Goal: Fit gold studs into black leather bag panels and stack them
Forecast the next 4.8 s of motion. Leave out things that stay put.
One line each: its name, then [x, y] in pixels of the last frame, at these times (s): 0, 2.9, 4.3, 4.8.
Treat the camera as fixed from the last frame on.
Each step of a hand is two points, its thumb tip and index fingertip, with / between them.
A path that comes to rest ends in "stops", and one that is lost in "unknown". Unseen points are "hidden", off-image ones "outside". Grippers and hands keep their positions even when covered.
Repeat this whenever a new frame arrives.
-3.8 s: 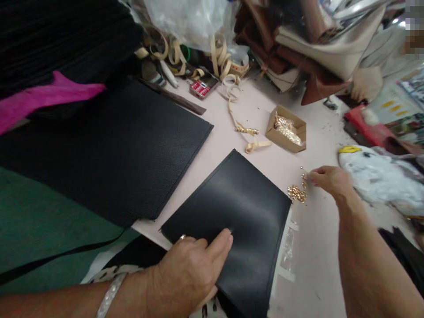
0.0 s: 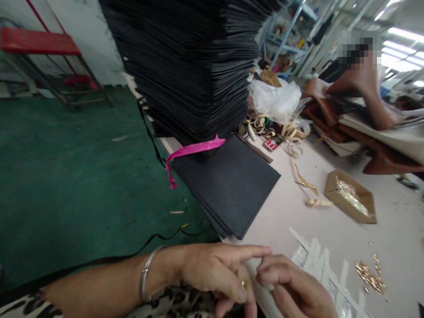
black leather panel: [229, 184] [316, 286] hidden [305, 276]
gold stud: hidden hidden [388, 303] [296, 289]
handful of gold studs: [243, 284] hidden hidden [248, 264]
left hand: [244, 307]/[276, 257] [264, 304]/[303, 280] unknown
right hand: [271, 269]/[263, 273] [332, 312]/[320, 294] [401, 316]/[385, 304] [303, 293]/[297, 291]

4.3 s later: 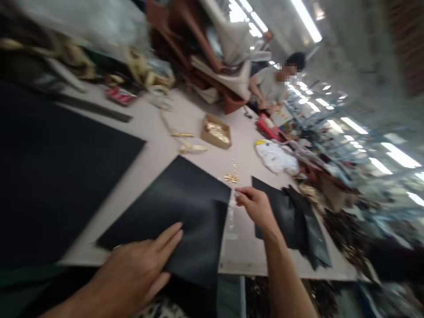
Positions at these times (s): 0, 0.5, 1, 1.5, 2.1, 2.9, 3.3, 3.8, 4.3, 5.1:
black leather panel: hidden [189, 216] [189, 218] [187, 220] [184, 222] [265, 218] stops
gold stud: [235, 191] [192, 227] [192, 229] [193, 233] [182, 233] [271, 235] stops
handful of gold studs: hidden [113, 260] [115, 262] [113, 268] [123, 269] [139, 271] hidden hidden hidden hidden
right hand: [233, 195]/[230, 194] [180, 232]/[180, 232] [176, 232]/[178, 236] [179, 228]/[179, 230] [222, 232]/[228, 214] [277, 214]/[276, 209] [120, 284]/[102, 271] [103, 270]/[107, 256] [122, 261]/[118, 250] [127, 256]/[119, 251]

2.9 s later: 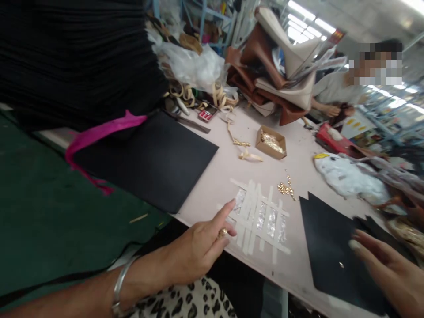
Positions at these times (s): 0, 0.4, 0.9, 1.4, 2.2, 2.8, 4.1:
black leather panel: [156, 161] [156, 161] [156, 161] [156, 161] [156, 161] [156, 161] [175, 201]
gold stud: hidden hidden hidden [208, 219] [211, 219] [208, 215] [183, 194]
handful of gold studs: [223, 232] hidden hidden hidden hidden hidden [107, 231]
left hand: [224, 238]/[235, 202] [205, 227]/[214, 190] [194, 230]/[204, 196] [203, 219]/[217, 215] [208, 223]/[217, 213] [205, 225]/[213, 223] [135, 213]/[143, 201]
right hand: [352, 240]/[350, 234] [216, 234]/[208, 221] [202, 224]/[202, 217] [211, 223]/[208, 215] [215, 220]/[210, 216] [209, 220]/[208, 216] [181, 196]/[185, 197]

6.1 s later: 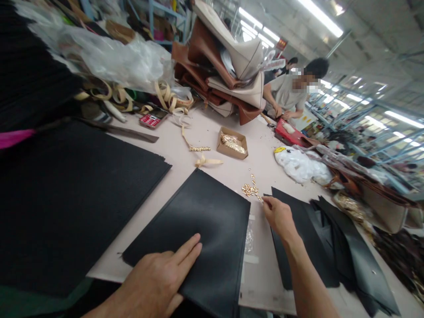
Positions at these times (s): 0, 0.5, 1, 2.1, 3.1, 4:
black leather panel: [199, 237] [203, 240] [210, 238] [213, 234] [209, 239] [303, 241]
gold stud: hidden [205, 245] [211, 239] [218, 240] [211, 252] [307, 249]
left hand: [160, 291]/[200, 249] [181, 293]/[199, 254] [186, 295]/[196, 257] [185, 286]/[194, 263] [197, 292]/[213, 288] [182, 289]/[190, 290]
right hand: [265, 204]/[261, 200] [261, 199]/[261, 199] [264, 201]/[264, 202] [200, 245]/[202, 251] unknown

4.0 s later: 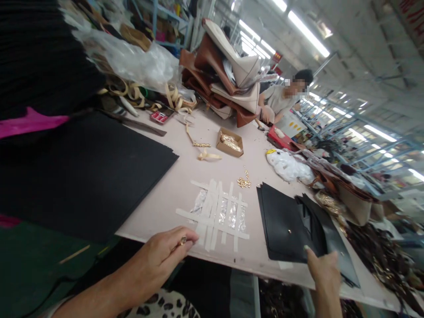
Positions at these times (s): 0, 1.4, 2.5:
black leather panel: [96, 177] [96, 177] [100, 219]
gold stud: hidden [120, 230] [98, 219]
handful of gold studs: [183, 240] [104, 236] hidden
left hand: [192, 241]/[197, 246] [105, 236]/[122, 234] [40, 255]/[45, 229]
right hand: [307, 239]/[326, 240] [130, 225]/[122, 228] [96, 219]/[100, 222]

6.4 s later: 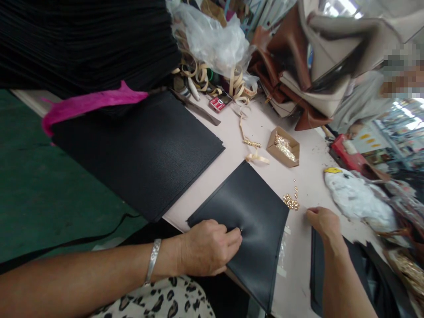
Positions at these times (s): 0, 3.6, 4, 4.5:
black leather panel: [245, 225] [361, 285] stops
gold stud: [241, 230] [360, 294] stops
handful of gold studs: hidden [231, 240] [222, 234] [225, 238]
left hand: [227, 267]/[239, 242] [224, 248]/[246, 207] [219, 238]/[239, 216] [227, 240]/[240, 245]
right hand: [309, 212]/[306, 213] [275, 267]/[280, 245] [229, 244]/[226, 227] [234, 247]/[230, 231]

